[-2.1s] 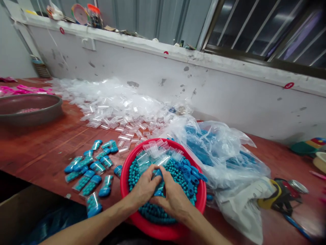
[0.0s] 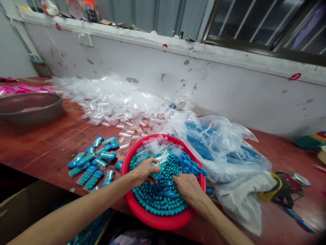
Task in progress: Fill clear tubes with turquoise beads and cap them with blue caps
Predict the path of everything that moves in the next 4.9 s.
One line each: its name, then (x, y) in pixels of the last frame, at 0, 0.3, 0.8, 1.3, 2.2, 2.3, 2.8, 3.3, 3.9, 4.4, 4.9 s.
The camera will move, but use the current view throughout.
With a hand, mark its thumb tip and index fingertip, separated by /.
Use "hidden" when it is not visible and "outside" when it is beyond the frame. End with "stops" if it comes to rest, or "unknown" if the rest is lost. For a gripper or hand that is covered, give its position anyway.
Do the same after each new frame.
clear plastic tube: (155, 171) (151, 169) (153, 172) (155, 176) (157, 178) (155, 179) (158, 177) (161, 181) (106, 144) (103, 144) (103, 144)
blue plastic cap: hidden (157, 174) (165, 164) (161, 168) (161, 171) (160, 172) (161, 171) (162, 172) (126, 158) (97, 147) (97, 147)
left hand: (163, 168)/(160, 163) (157, 165)/(155, 160) (159, 170)/(157, 166) (162, 173)/(161, 163) (162, 175)/(163, 166) (162, 175)/(162, 169) (163, 173)/(163, 164) (167, 177)/(168, 171) (117, 151)/(117, 140) (153, 169)/(158, 168) (150, 162)/(158, 156)
right hand: (176, 180)/(175, 185) (155, 179)/(152, 179) (166, 167)/(162, 164) (166, 168)/(160, 170) (166, 173)/(161, 176) (164, 176)/(162, 183) (167, 167)/(165, 159) (154, 192)/(161, 164) (163, 166)/(158, 161) (164, 168)/(161, 167) (174, 163)/(170, 155)

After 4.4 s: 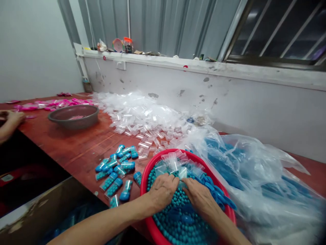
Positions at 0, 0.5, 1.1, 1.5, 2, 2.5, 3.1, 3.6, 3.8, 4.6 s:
clear plastic tube: hidden hidden (204, 197) (190, 184) (189, 195) (185, 188) (184, 195) (183, 196) (182, 196) (183, 200)
blue plastic cap: hidden hidden hidden hidden hidden hidden (193, 190) (196, 185) (192, 193) (186, 191)
left hand: (172, 186)/(177, 186) (170, 178)/(178, 173) (169, 179)/(174, 173) (187, 181)/(188, 180) (192, 201)/(189, 200) (187, 184)/(184, 184) (188, 192)/(185, 190) (188, 195)/(186, 194) (187, 195)/(185, 196) (187, 198)/(187, 186)
right hand: (184, 187)/(180, 185) (195, 185)/(191, 174) (204, 202)/(202, 202) (193, 187)/(187, 184) (201, 196)/(195, 189) (195, 204)/(196, 207) (189, 195)/(186, 186) (194, 190)/(187, 181) (197, 201)/(188, 191) (191, 196)/(187, 201)

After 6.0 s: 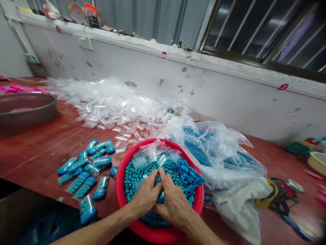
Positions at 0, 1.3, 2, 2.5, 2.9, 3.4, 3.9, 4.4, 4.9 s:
clear plastic tube: (160, 191) (83, 171) stops
blue plastic cap: (158, 179) (83, 157) stops
clear plastic tube: hidden (167, 180) (165, 175) (152, 173) (148, 178) (154, 184) (155, 187) (153, 188) (156, 190)
blue plastic cap: hidden hidden hidden (163, 189) (159, 187) (163, 173) (160, 177) (158, 179) (160, 183)
left hand: (164, 181)/(167, 177) (171, 186)/(166, 186) (170, 170)/(170, 172) (158, 165)/(159, 167) (155, 171)/(153, 172) (160, 181)/(159, 178) (162, 179)/(162, 181) (160, 179)/(160, 174) (161, 184)/(163, 177)
right hand: (154, 202)/(160, 167) (174, 182)/(168, 170) (181, 178)/(176, 168) (172, 186)/(168, 181) (167, 187)/(164, 190) (168, 175)/(164, 179) (170, 186)/(162, 177) (169, 189)/(159, 183) (165, 187)/(159, 193)

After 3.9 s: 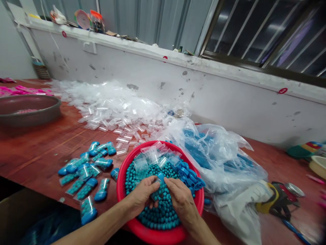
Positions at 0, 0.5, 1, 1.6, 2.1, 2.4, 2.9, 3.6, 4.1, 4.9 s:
clear plastic tube: (155, 189) (154, 190) (156, 192) (156, 191) (158, 194) (159, 197) (159, 196) (92, 175) stops
blue plastic cap: (160, 179) (158, 181) (160, 185) (159, 185) (163, 188) (160, 185) (159, 182) (97, 168) stops
left hand: (163, 181)/(163, 183) (161, 181)/(160, 175) (161, 185)/(163, 179) (163, 186)/(163, 182) (166, 195)/(167, 186) (165, 190)/(166, 181) (165, 186)/(166, 182) (142, 182)/(137, 182) (162, 177)/(157, 178) (155, 176)/(161, 172)
right hand: (171, 188)/(162, 179) (170, 190)/(160, 185) (165, 189)/(160, 195) (171, 187)/(170, 175) (167, 193)/(164, 184) (153, 210)/(161, 180) (152, 206)/(159, 177) (177, 185)/(171, 180) (181, 191)/(173, 187) (160, 191)/(156, 185)

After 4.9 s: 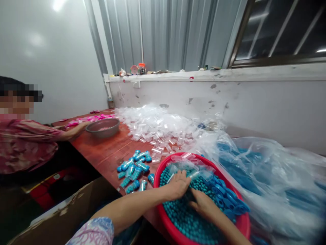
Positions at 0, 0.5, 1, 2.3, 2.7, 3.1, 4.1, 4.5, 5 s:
clear plastic tube: (190, 191) (190, 191) (202, 202) (187, 203) (187, 199) stops
blue plastic cap: hidden hidden hidden (201, 176) (204, 194) (195, 190) stops
left hand: (185, 185)/(191, 183) (189, 195)/(193, 195) (214, 201)/(214, 205) (196, 197)/(191, 201) (194, 193)/(190, 196) (194, 196)/(192, 195) (194, 193)/(196, 189) stops
right hand: (191, 203)/(187, 196) (195, 207)/(191, 195) (210, 199)/(207, 193) (208, 189)/(204, 185) (211, 198)/(206, 195) (198, 196)/(193, 193) (203, 201)/(193, 193) (206, 205)/(195, 196) (204, 199)/(197, 190)

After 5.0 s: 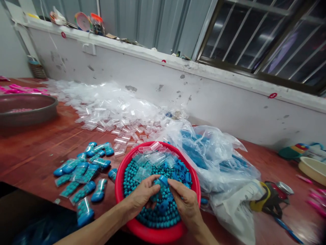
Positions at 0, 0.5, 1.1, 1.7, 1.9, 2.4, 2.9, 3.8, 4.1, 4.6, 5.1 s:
clear plastic tube: (157, 190) (157, 192) (156, 192) (155, 191) (155, 192) (154, 192) (156, 193) (110, 186) (94, 184) stops
blue plastic cap: (162, 181) (163, 183) (162, 184) (159, 184) (158, 185) (158, 183) (158, 182) (116, 177) (101, 175) stops
clear plastic tube: hidden hidden hidden hidden hidden hidden (147, 180) (147, 180) (147, 182) (156, 183) (159, 192)
left hand: (163, 184)/(163, 177) (163, 184)/(163, 177) (163, 186)/(163, 178) (163, 193)/(163, 179) (164, 191)/(164, 182) (163, 185)/(162, 181) (162, 188)/(165, 179) (109, 161)/(109, 149) (146, 185)/(145, 187) (154, 186)/(156, 175) (151, 198)/(153, 187)
right hand: (171, 188)/(166, 181) (173, 193)/(167, 183) (172, 195)/(165, 185) (170, 196)/(163, 185) (169, 200)/(162, 189) (169, 193)/(165, 180) (152, 213)/(159, 178) (170, 188)/(167, 180) (160, 184)/(157, 183) (175, 183)/(174, 180) (170, 200)/(168, 201)

